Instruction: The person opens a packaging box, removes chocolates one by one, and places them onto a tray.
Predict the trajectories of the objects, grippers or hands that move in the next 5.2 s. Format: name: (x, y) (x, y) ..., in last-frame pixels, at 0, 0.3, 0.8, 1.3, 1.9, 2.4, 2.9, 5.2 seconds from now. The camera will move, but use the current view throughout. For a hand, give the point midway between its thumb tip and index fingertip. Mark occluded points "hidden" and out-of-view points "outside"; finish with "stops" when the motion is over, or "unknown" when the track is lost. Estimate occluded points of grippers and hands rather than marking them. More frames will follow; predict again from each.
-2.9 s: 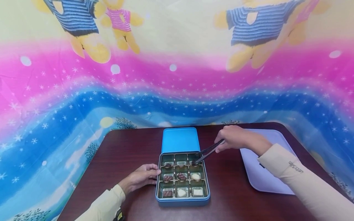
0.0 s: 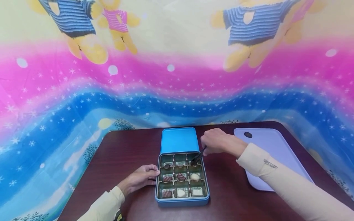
metal tongs: (199, 155) (201, 153) (203, 152) (204, 151) (210, 144) (220, 135) (233, 128) hidden
dark square chocolate: (193, 163) (193, 163) (193, 162) (193, 160) (196, 151) (204, 141) (217, 133) (267, 136)
right hand: (207, 154) (209, 154) (211, 152) (213, 151) (218, 144) (229, 136) (243, 131) unknown

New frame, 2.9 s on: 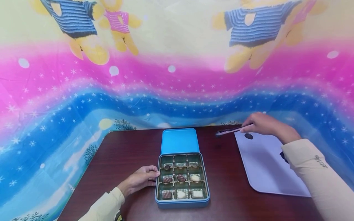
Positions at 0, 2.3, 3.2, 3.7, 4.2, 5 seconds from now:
metal tongs: (234, 130) hidden (231, 122) (212, 127) (198, 136) (182, 148)
dark square chocolate: (218, 134) (268, 137) stops

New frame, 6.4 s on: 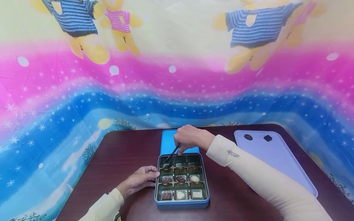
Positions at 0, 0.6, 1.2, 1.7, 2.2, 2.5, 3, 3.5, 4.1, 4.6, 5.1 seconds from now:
metal tongs: (173, 155) (172, 156) (172, 157) (172, 157) (173, 153) (174, 150) (179, 144) (191, 134) (213, 124) (232, 124) (248, 127)
dark round chocolate: (166, 168) (166, 168) (166, 167) (165, 166) (166, 164) (166, 161) (168, 153) (178, 142) (197, 130) (216, 128) (231, 131)
right hand: (180, 153) (177, 154) (178, 155) (179, 154) (181, 151) (182, 149) (187, 142) (199, 132) (222, 125) (242, 125) (256, 129)

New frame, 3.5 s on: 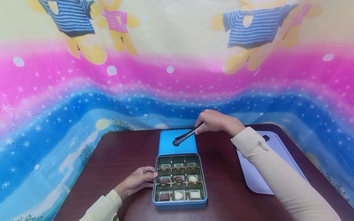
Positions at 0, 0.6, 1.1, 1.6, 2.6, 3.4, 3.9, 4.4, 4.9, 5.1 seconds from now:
metal tongs: (189, 134) (211, 124) (230, 124) (245, 127) (262, 140) (264, 142) (262, 135) (242, 131) (226, 137) (222, 140)
dark round chocolate: (176, 142) (195, 130) (214, 128) (228, 131) (247, 144) stops
right hand: (197, 132) (220, 125) (239, 125) (253, 129) (272, 143) (274, 144) (271, 137) (250, 130) (236, 136) (231, 139)

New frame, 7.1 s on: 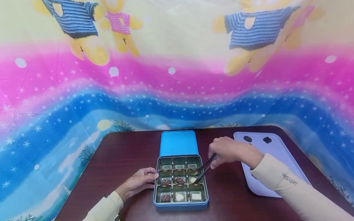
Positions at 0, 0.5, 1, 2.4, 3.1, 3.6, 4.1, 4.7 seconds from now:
metal tongs: (204, 169) (203, 170) (202, 171) (206, 163) (218, 147) (230, 139) (245, 136) (260, 137)
white round chocolate: (192, 180) (192, 180) (192, 180) (193, 172) (201, 154) (213, 145) (226, 140) (241, 140)
right hand: (214, 167) (212, 169) (212, 169) (216, 161) (227, 148) (239, 140) (254, 138) (269, 141)

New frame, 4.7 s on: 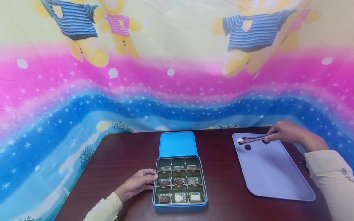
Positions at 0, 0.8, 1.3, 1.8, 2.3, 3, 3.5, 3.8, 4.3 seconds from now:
metal tongs: (258, 138) (275, 143) (281, 145) (282, 146) (264, 134) (245, 132) (232, 136) (224, 140) (213, 148)
white round chocolate: (240, 141) (257, 144) (264, 147) (266, 147) (266, 147) (266, 147) (266, 147) (266, 147) hidden
right hand: (267, 142) (285, 146) (292, 150) (294, 150) (274, 135) (254, 134) (241, 138) (233, 140) (221, 150)

